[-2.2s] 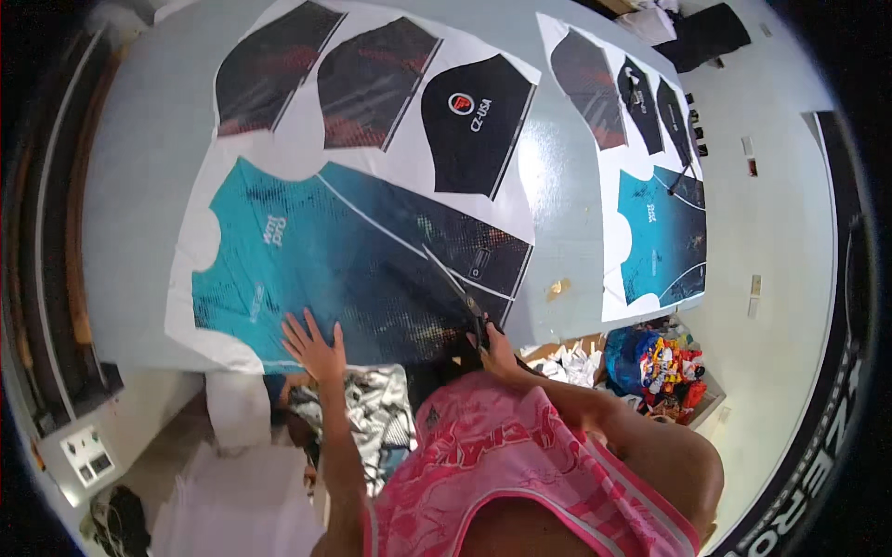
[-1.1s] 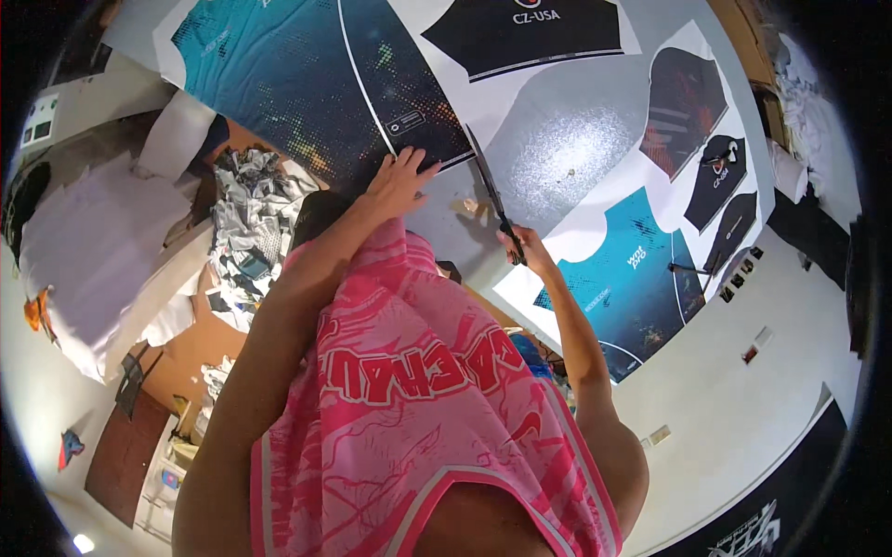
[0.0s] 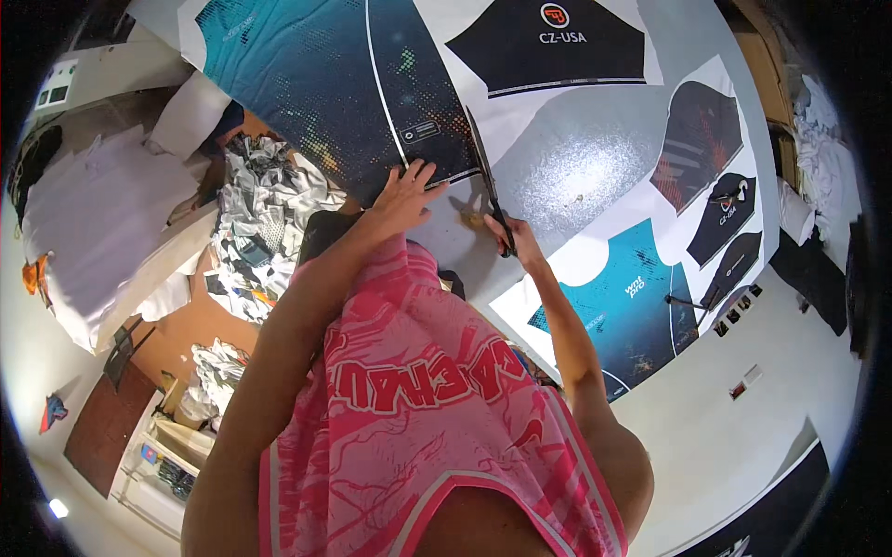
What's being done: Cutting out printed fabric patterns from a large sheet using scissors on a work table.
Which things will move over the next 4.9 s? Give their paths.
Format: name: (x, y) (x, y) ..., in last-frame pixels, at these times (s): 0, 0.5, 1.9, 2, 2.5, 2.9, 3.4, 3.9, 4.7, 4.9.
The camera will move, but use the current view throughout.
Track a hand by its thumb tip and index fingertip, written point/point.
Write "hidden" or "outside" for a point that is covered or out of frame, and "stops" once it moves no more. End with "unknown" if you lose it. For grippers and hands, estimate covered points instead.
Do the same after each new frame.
large black scissors: (492, 192) (484, 164) (453, 81) (453, 76) (439, 42) (436, 33) (433, 37) (456, 92) outside outside
left hand: (427, 213)/(446, 184) (430, 216)/(448, 187) (429, 219)/(446, 190) (429, 220)/(447, 190) (427, 217)/(446, 191) (425, 221)/(444, 192) (415, 194)/(422, 166) (287, 46)/(263, 36) (282, 30)/(256, 26) (280, 29)/(255, 26)
right hand: (487, 219)/(494, 237) (477, 192)/(488, 209) (444, 94)/(464, 118) (442, 88)/(464, 112) (426, 55)/(453, 75) (417, 43)/(447, 59) (416, 60)/(447, 81) (446, 106)/(461, 134) (427, 11)/(439, 33) (424, 11)/(438, 30)

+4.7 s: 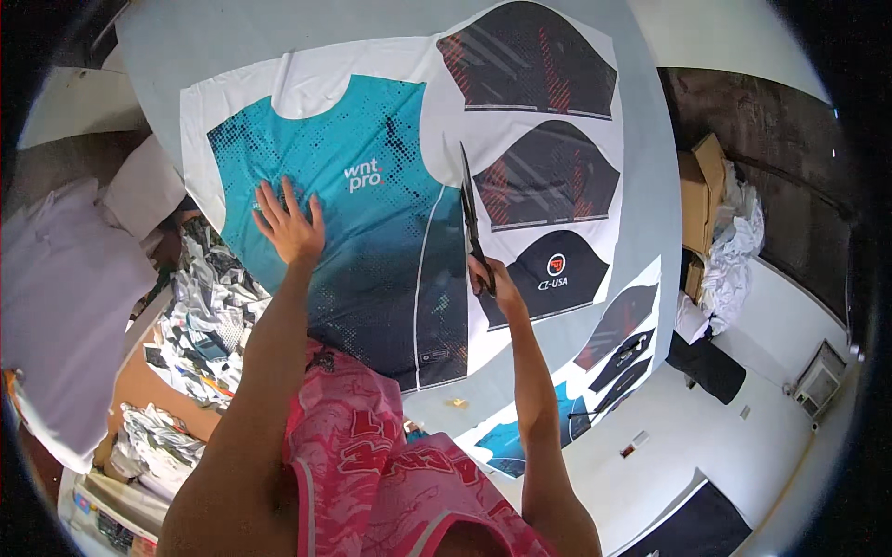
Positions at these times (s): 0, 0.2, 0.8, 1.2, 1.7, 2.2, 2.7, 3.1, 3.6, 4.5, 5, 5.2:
large black scissors: (472, 230) (471, 221) (471, 171) (468, 131) (451, 97) (495, 275) (474, 368) (454, 358) (404, 354) (416, 336) (431, 330) (440, 331)
teal shirt fabric panel: (355, 237) (355, 237) (355, 237) (355, 237) (355, 237) (357, 240) (210, 375) hidden hidden hidden hidden hidden
right hand: (473, 258)/(473, 279) (468, 251)/(472, 270) (475, 198)/(478, 217) (475, 164)/(481, 183) (447, 125)/(460, 144) (478, 304)/(472, 321) (455, 377)/(448, 386) (426, 372)/(419, 381) (385, 360)/(359, 365) (399, 336)/(376, 344) (408, 328)/(384, 339) (422, 329)/(396, 339)

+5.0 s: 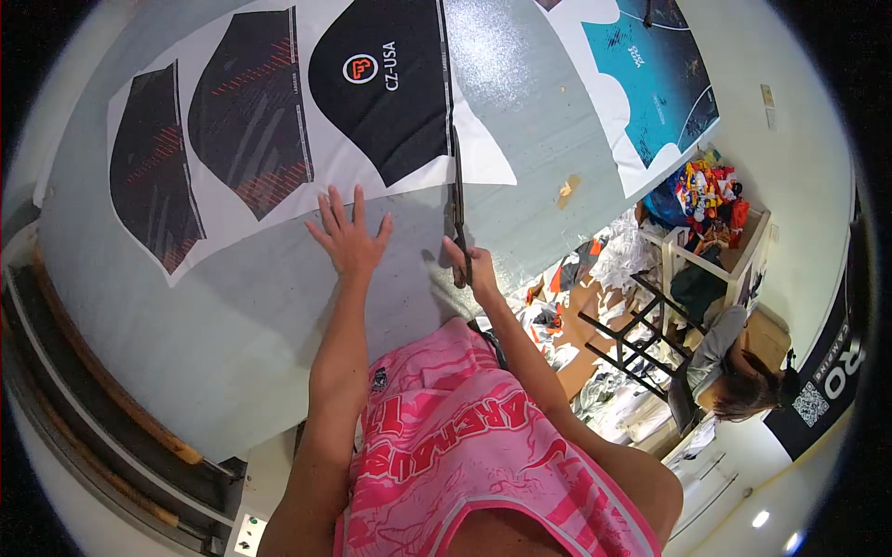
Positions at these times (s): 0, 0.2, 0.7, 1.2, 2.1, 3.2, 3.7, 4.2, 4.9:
large black scissors: (459, 212) (459, 203) (455, 184) (456, 161) (454, 142) (541, 238) (580, 237) (504, 240) (498, 234)
black CZ-USA sleeve fabric piece: (383, 81) (383, 81) (383, 81) (383, 81) (383, 81) (383, 81) (362, 102) (351, 124) (351, 124)
gray red-striped sleeve fabric piece: (252, 111) (252, 111) (252, 111) (252, 111) (252, 111) (252, 111) (264, 172) (266, 203) (266, 203)
gray red-striped sleeve fabric piece: (153, 167) (153, 167) (153, 167) (153, 167) (153, 167) (153, 167) (183, 218) (187, 254) (187, 254)
triangular white fabric scrap: (484, 159) (484, 159) (484, 159) (484, 159) (484, 159) (552, 173) (633, 226) hidden hidden
right hand: (446, 242)/(456, 269) (448, 229)/(457, 257) (443, 207)/(452, 237) (442, 181)/(451, 210) (434, 165)/(451, 194) (520, 255)/(518, 270) (571, 226)/(561, 235) (489, 259)/(488, 273) (479, 250)/(482, 258)

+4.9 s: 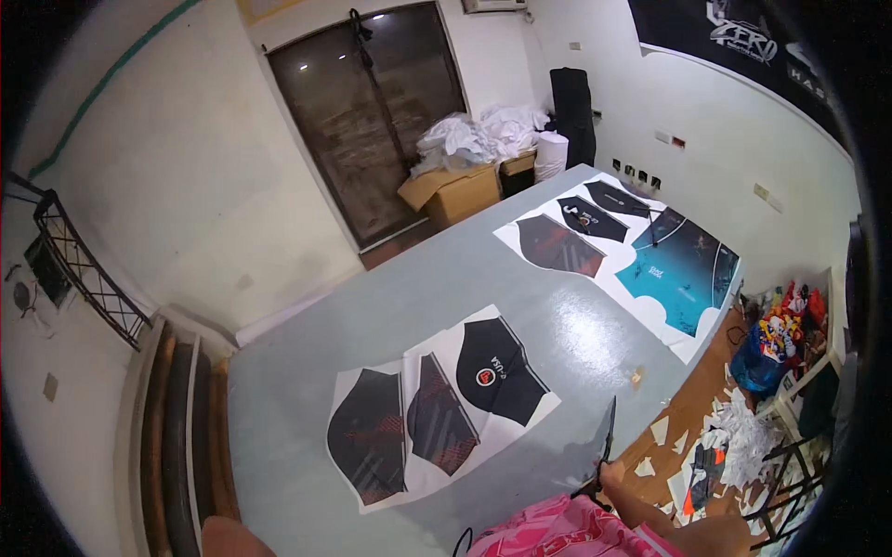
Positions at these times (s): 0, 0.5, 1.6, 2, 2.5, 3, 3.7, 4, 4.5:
large black scissors: (608, 446) (605, 448) (607, 449) (568, 439) (593, 456) (579, 497) (596, 466) (606, 485) (558, 526)
black CZ-USA sleeve fabric piece: (498, 369) (498, 369) (498, 369) (498, 369) (521, 376) (513, 388) (520, 390) (531, 396) (531, 396)
gray red-striped sleeve fabric piece: (439, 415) (439, 415) (439, 415) (439, 415) (451, 420) (446, 436) (450, 439) (457, 443) (457, 443)
gray red-striped sleeve fabric piece: (369, 436) (369, 436) (369, 436) (369, 436) (372, 453) (372, 477) (372, 477) (379, 483) (379, 483)
left hand: (418, 461)/(393, 421) (433, 468)/(401, 427) (405, 551)/(343, 530) (369, 464)/(339, 458) (427, 507)/(397, 507) (418, 541)/(389, 545) (420, 537)/(382, 545) (428, 541)/(391, 550) (434, 524)/(406, 531)
right hand: (594, 462)/(598, 470) (594, 466)/(597, 473) (596, 470)/(602, 474) (572, 461)/(577, 461) (595, 482)/(603, 487) (601, 522)/(608, 525) (596, 482)/(604, 495) (604, 508)/(610, 517) (563, 545)/outside

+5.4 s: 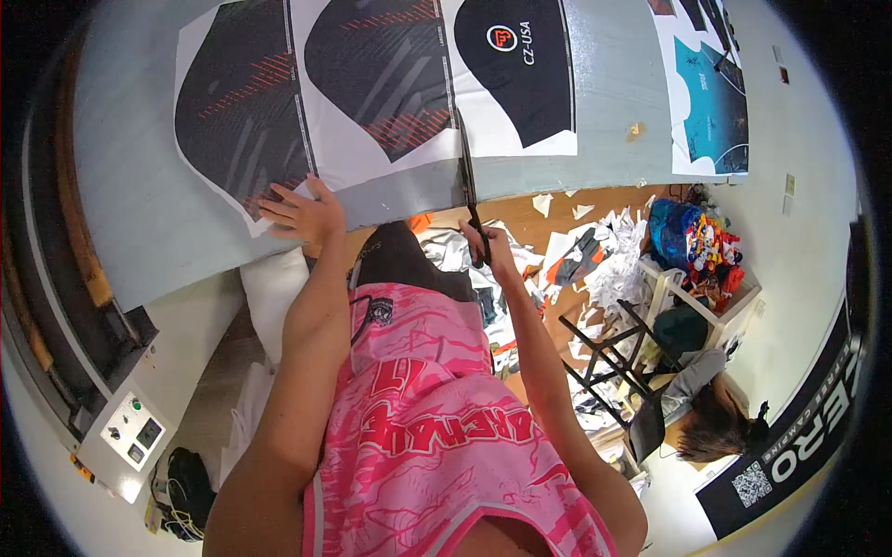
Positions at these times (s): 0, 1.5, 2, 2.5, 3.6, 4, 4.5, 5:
large black scissors: (470, 195) (463, 133) (459, 103) (457, 81) (447, 14) outside (511, 56) (507, 168)
black CZ-USA sleeve fabric piece: (517, 53) (517, 53) (517, 53) (517, 53) (517, 53) (517, 53) (535, 53) (542, 59)
right hand: (463, 224)/(474, 250) (455, 153)/(465, 180) (447, 129)/(461, 155) (449, 100)/(461, 125) (444, 24)/(447, 48) (435, 6)/(445, 30) (507, 100)/(517, 94) (503, 207)/(505, 209)

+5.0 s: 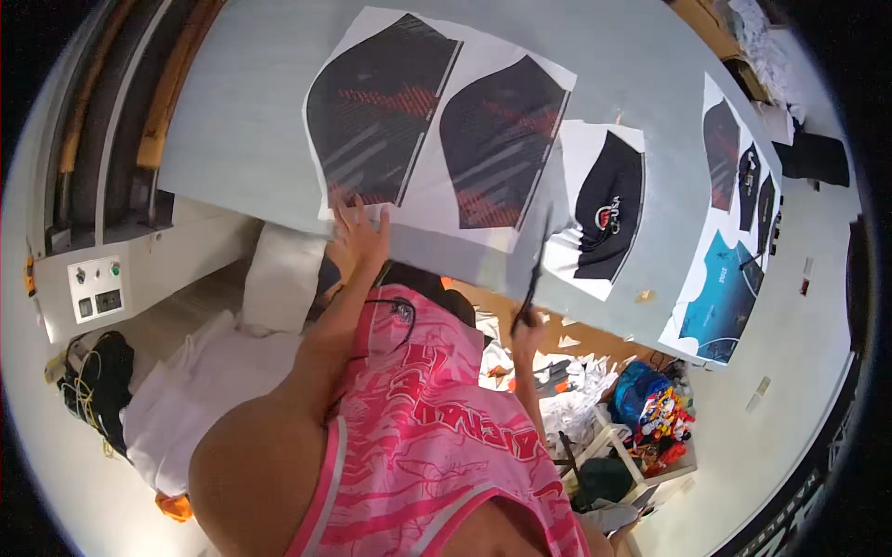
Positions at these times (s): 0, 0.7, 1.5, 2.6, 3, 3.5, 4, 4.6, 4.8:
large black scissors: (534, 278) (399, 276) (401, 244) (412, 209) (417, 189) (425, 165) (435, 139) (448, 101) (451, 96)
right hand: (515, 306)/(515, 309) (383, 298)/(380, 303) (379, 277)/(375, 295) (396, 229)/(388, 253) (403, 205)/(395, 231) (408, 180)/(406, 207) (419, 153)/(419, 180) (434, 111)/(433, 138) (432, 106)/(434, 130)

